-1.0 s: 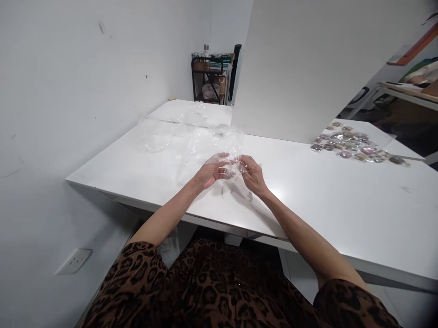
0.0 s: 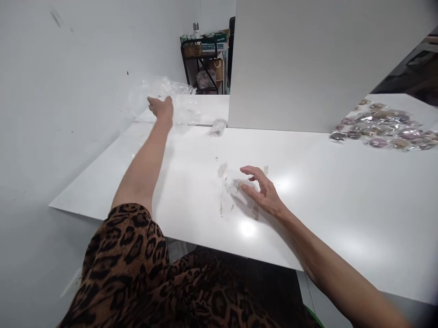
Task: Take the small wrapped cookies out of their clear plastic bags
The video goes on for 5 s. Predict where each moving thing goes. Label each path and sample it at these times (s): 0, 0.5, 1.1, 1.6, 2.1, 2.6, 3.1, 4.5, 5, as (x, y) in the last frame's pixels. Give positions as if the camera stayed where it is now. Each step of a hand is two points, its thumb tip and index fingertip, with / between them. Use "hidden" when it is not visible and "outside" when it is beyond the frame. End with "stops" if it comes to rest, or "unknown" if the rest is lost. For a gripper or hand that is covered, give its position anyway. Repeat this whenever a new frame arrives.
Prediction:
clear plastic bag: (164, 98) (170, 114) stops
clear plastic bag: (218, 128) (222, 125) (264, 162) (272, 183) (262, 184) (260, 182) (262, 183) (263, 193) (253, 188)
left hand: (172, 93)/(161, 87) (225, 134)/(222, 126) (246, 156)/(246, 158) (252, 163)/(238, 161) (256, 172)/(243, 175) (238, 156)/(235, 162) (225, 148)/(229, 157) (256, 177)/(253, 182) (241, 156)/(240, 175)
right hand: (241, 186)/(239, 173) (237, 188)/(233, 175) (262, 161)/(260, 161) (267, 163)/(262, 168) (260, 167)/(260, 173) (259, 168)/(258, 162) (264, 167)/(265, 162) (300, 153)/(298, 153) (257, 172)/(260, 165)

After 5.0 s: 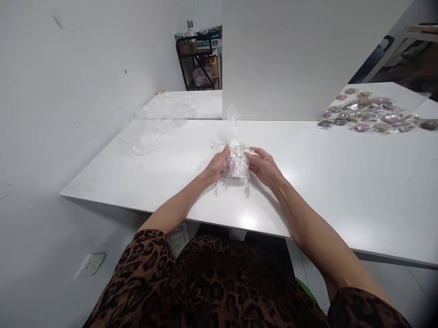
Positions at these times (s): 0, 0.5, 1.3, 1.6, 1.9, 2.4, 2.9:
clear plastic bag: (236, 160) (239, 156) (223, 162) (231, 168) (233, 167) (261, 130) (271, 125)
pink wrapped cookie: hidden hidden hidden hidden hidden (243, 150) (258, 154)
tan wrapped cookie: hidden hidden hidden hidden (246, 150) (261, 143) (269, 137)
left hand: (231, 142)/(232, 159) (228, 141)/(226, 153) (217, 139)/(213, 152) (228, 141)/(227, 151) (232, 142)/(230, 152) (232, 140)/(226, 148) (228, 157)/(220, 150)
right hand: (245, 154)/(249, 150) (250, 151)/(254, 146) (242, 186)/(236, 184) (240, 156)/(242, 151) (240, 157)/(241, 151) (254, 149)/(260, 141) (269, 146)/(273, 140)

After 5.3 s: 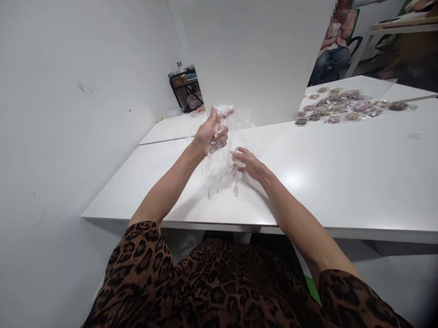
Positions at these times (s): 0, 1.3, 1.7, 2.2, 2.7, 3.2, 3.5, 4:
clear plastic bag: (226, 146) (235, 158) (199, 143) (177, 125) (175, 129) stops
clear plastic bag: hidden (202, 133) (202, 133) (202, 133) (202, 132) (208, 140) (222, 155) (221, 157)
left hand: (215, 102)/(234, 112) (241, 152)/(236, 153) (197, 138)/(192, 146) (172, 124)/(160, 124) (206, 137)/(206, 136) (202, 139)/(200, 144) (216, 149)/(212, 155) (212, 149)/(214, 153)
right hand: (231, 155)/(234, 150) (239, 150)/(236, 145) (234, 152)/(232, 151) (231, 155)/(229, 155) (228, 154)/(226, 155) (229, 154)/(234, 147) (231, 154)/(240, 139) (234, 149)/(242, 154)

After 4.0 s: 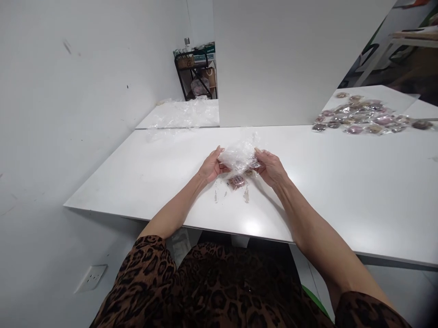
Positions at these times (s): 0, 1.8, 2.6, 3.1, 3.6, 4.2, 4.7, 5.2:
clear plastic bag: (239, 158) (225, 174) (220, 192) (225, 195) (248, 179) (257, 147) (268, 134) (230, 113)
dark brown wrapped cookie: hidden (230, 156) (228, 150) (232, 152) (236, 158) (248, 151) (242, 171) (242, 171)
purple wrapped cookie: hidden hidden hidden (239, 166) (249, 168) (260, 159) (230, 187) (212, 208)
left hand: (225, 146)/(226, 150) (223, 155)/(232, 158) (218, 148)/(223, 147) (222, 152)/(228, 153) (215, 152)/(231, 155) (216, 150)/(227, 156) (215, 148)/(225, 152) (208, 143)/(208, 124)
right hand: (254, 150)/(259, 156) (235, 195)/(228, 196) (232, 159)/(235, 168) (229, 159)/(239, 167) (258, 120)/(265, 133) (285, 80)/(288, 91) (313, 37)/(312, 47) outside/(244, 13)

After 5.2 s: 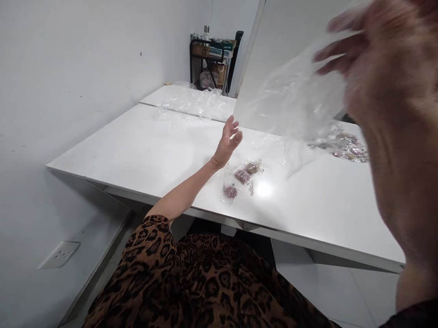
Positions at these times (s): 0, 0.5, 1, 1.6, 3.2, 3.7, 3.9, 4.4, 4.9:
clear plastic bag: (291, 105) (195, 90) (180, 124) (185, 127) (189, 131) (191, 130) (189, 132) stops
pink wrapped cookie: (242, 176) (242, 176) (242, 176) (242, 176) (319, 167) hidden hidden hidden hidden
dark brown wrapped cookie: (250, 169) (250, 169) (250, 169) (250, 169) (250, 169) (250, 169) (250, 169) (249, 167) (261, 184)
purple wrapped cookie: (231, 191) (231, 191) (233, 192) (249, 197) hidden hidden hidden hidden hidden
left hand: (240, 131)/(236, 115) (189, 99)/(187, 102) (179, 121)/(178, 126) (184, 122)/(181, 128) (187, 130)/(183, 130) (188, 131)/(184, 130) (188, 130)/(184, 130) (186, 129)/(183, 131) (184, 129)/(181, 131)
right hand: (345, 8)/(345, 24) (235, 160)/(230, 142) (229, 206)/(224, 188) (247, 206)/(248, 198) (313, 154)/(319, 156) (277, 158)/(277, 159) (259, 159)/(262, 160) (244, 165)/(254, 164) (262, 170)/(267, 166)

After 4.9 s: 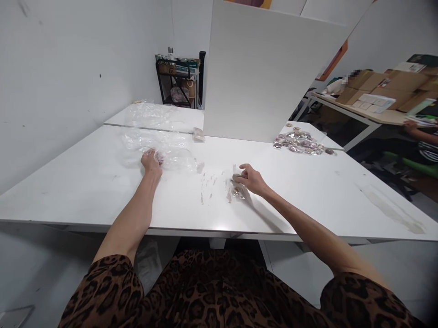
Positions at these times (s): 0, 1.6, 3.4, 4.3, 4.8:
clear plastic bag: (159, 150) hidden hidden (160, 114) (160, 114)
clear plastic bag: (198, 135) (198, 135) (198, 135) (222, 167) (229, 169)

